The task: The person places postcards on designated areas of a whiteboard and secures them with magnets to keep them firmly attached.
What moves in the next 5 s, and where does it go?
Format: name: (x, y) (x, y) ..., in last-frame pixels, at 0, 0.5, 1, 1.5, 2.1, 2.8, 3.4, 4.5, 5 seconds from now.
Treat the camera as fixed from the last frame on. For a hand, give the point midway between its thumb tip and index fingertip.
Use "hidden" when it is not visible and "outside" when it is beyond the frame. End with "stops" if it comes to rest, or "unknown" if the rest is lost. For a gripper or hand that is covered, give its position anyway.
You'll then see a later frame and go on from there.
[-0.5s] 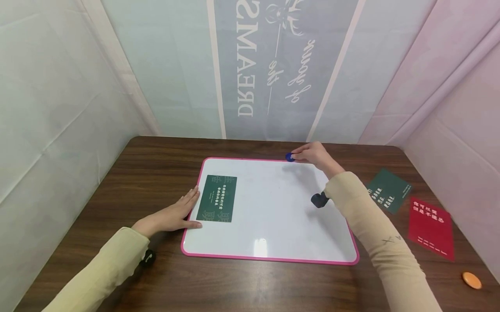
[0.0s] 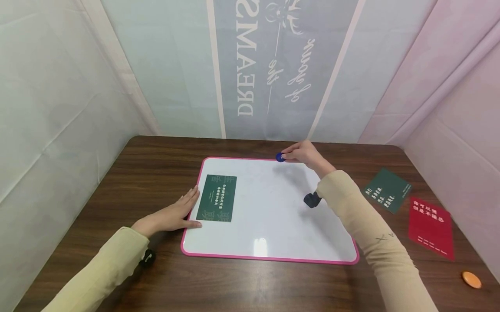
blue round magnet: (280, 157) (268, 159) (258, 162) (249, 166) (236, 167) (227, 168) (224, 172) stops
right hand: (287, 155) (275, 157) (264, 160) (254, 163) (240, 164) (232, 165) (228, 169) stops

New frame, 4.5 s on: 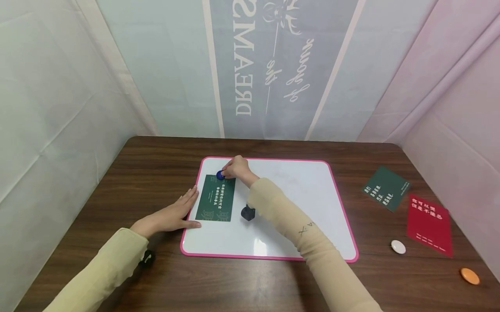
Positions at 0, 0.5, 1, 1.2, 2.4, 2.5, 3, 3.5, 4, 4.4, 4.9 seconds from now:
right hand: (224, 172) (225, 172) (228, 175) (232, 178) (280, 179) (282, 178) (301, 177) (320, 177) (336, 177) (345, 174) (360, 171)

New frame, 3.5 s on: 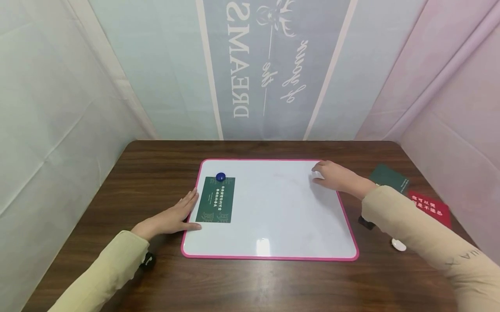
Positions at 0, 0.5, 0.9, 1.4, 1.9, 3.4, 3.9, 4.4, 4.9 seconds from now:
plain green postcard with white text: (389, 180) (389, 180) (389, 180) (389, 180) (389, 180) (382, 192) stops
right hand: (318, 176) (335, 176) (343, 174) (357, 170) (374, 168) (403, 184) stops

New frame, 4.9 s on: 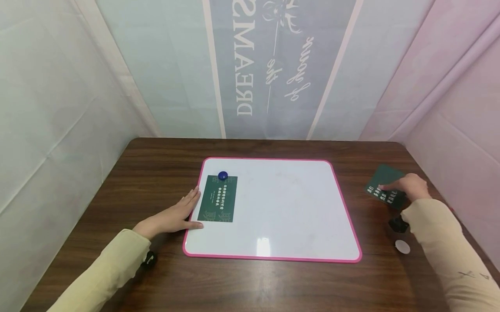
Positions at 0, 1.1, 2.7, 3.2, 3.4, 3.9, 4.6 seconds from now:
plain green postcard with white text: (388, 186) (385, 178) (361, 169) (351, 172) (346, 172) (334, 173) (316, 177)
right hand: (407, 185) (410, 176) (377, 166) (367, 166) (363, 167) (349, 169) (331, 174)

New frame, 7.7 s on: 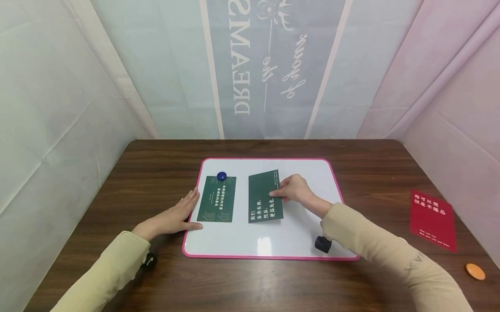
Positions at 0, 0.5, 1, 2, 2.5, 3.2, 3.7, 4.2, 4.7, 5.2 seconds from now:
right hand: (279, 194) (277, 194) (275, 196) (278, 199) (288, 199) (309, 204) (324, 202) (339, 202) (359, 206) (376, 210)

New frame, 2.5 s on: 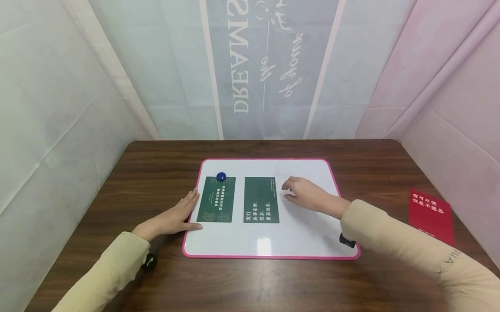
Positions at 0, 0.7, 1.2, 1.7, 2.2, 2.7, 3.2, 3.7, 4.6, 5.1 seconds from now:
right hand: (288, 195) (309, 199) (323, 197) (339, 196) (358, 199) (375, 203) (384, 213) (392, 227) (399, 242) (399, 246)

